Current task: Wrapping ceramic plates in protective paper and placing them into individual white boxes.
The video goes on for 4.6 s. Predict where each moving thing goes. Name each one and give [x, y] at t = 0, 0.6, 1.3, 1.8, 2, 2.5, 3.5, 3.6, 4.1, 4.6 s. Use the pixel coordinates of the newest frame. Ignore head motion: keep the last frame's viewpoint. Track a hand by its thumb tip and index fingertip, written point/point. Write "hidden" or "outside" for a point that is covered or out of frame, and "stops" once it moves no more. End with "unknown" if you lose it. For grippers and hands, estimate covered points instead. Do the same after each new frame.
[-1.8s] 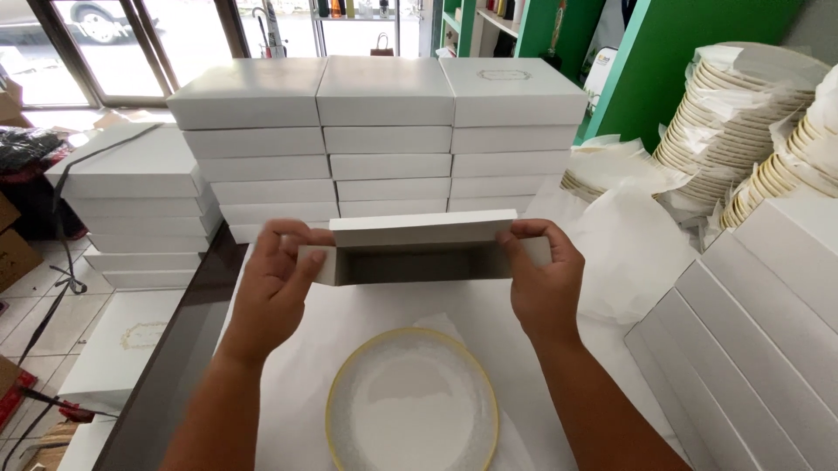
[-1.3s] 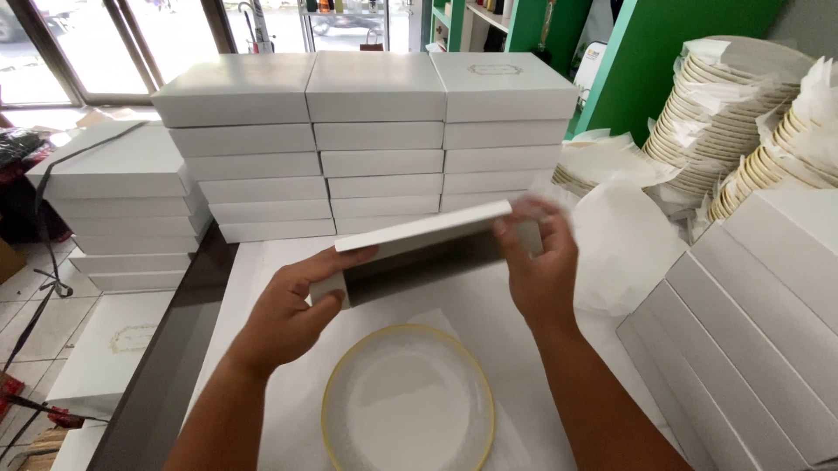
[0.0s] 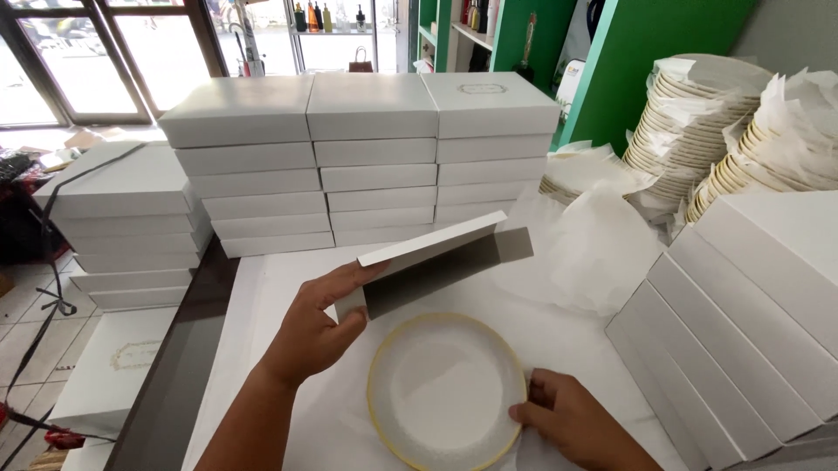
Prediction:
white cardboard box with gold emblem: [429, 266] [447, 280] [454, 291] [506, 306] [506, 322] [489, 305] [406, 301] [405, 303] [404, 311] [403, 314]
gold-rimmed white plate with paper liner: [446, 390] [484, 410] [527, 341] hidden hidden hidden [407, 265] [408, 268] [404, 280] [404, 283]
left hand: [352, 311]/[389, 267] [374, 326]/[416, 291] [452, 390]/[470, 324] [509, 453]/[510, 402] outside/[533, 427] [440, 331]/[452, 315] [364, 322]/[330, 262] [357, 330]/[290, 246] [322, 311]/[327, 277] [310, 294]/[329, 294]
right hand: [512, 408]/[499, 400] [556, 451]/[549, 419] [567, 383]/[574, 381] [546, 345]/[533, 342] [541, 343]/[526, 338] [547, 321]/[526, 311] [437, 315]/[451, 292] [439, 318]/[469, 286] [461, 299]/[479, 261] [461, 303]/[482, 260]

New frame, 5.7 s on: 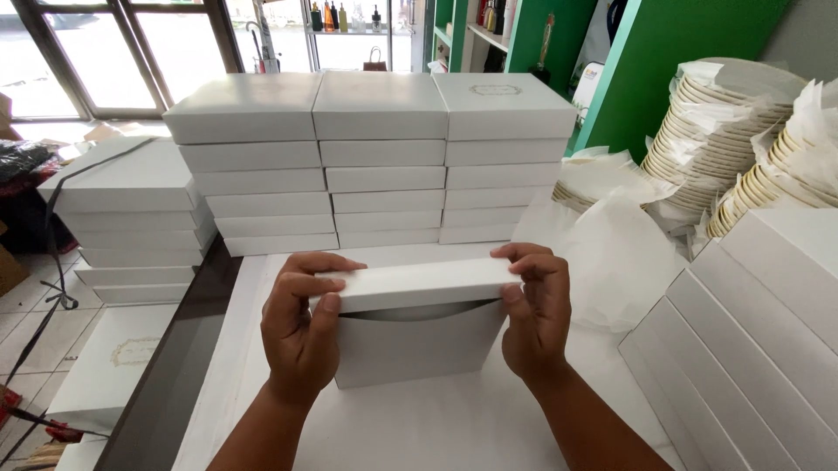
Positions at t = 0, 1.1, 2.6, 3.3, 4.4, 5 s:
left hand: [327, 290]/[336, 294] [304, 295]/[350, 274] [310, 277]/[323, 285] [314, 288]/[320, 298] [315, 291]/[331, 285] [326, 291]/[318, 308]
right hand: [515, 283]/[515, 271] [520, 286]/[511, 268] [507, 283]/[501, 263] [508, 284]/[502, 264] [468, 292]/[467, 274] [477, 291]/[477, 273]

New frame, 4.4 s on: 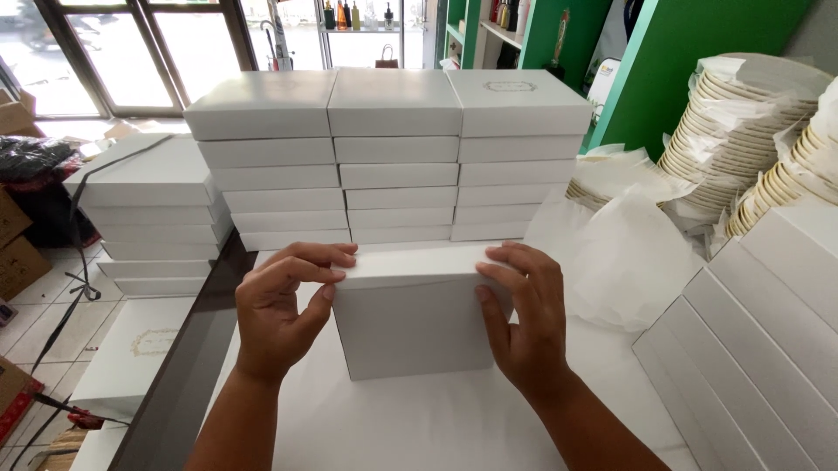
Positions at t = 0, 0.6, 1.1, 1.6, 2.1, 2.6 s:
white cardboard box with gold emblem: [416, 315] [419, 315] [420, 320] [427, 321] [430, 416] [432, 426]
left hand: [331, 282]/[346, 277] [341, 283]/[333, 299] [377, 288]/[376, 298] [404, 312]/[380, 301] outside/[421, 432] outside
right hand: [480, 286]/[480, 268] [490, 285]/[490, 267] [482, 285]/[471, 280] [492, 291]/[505, 284] [577, 400]/[509, 387] outside/[506, 439]

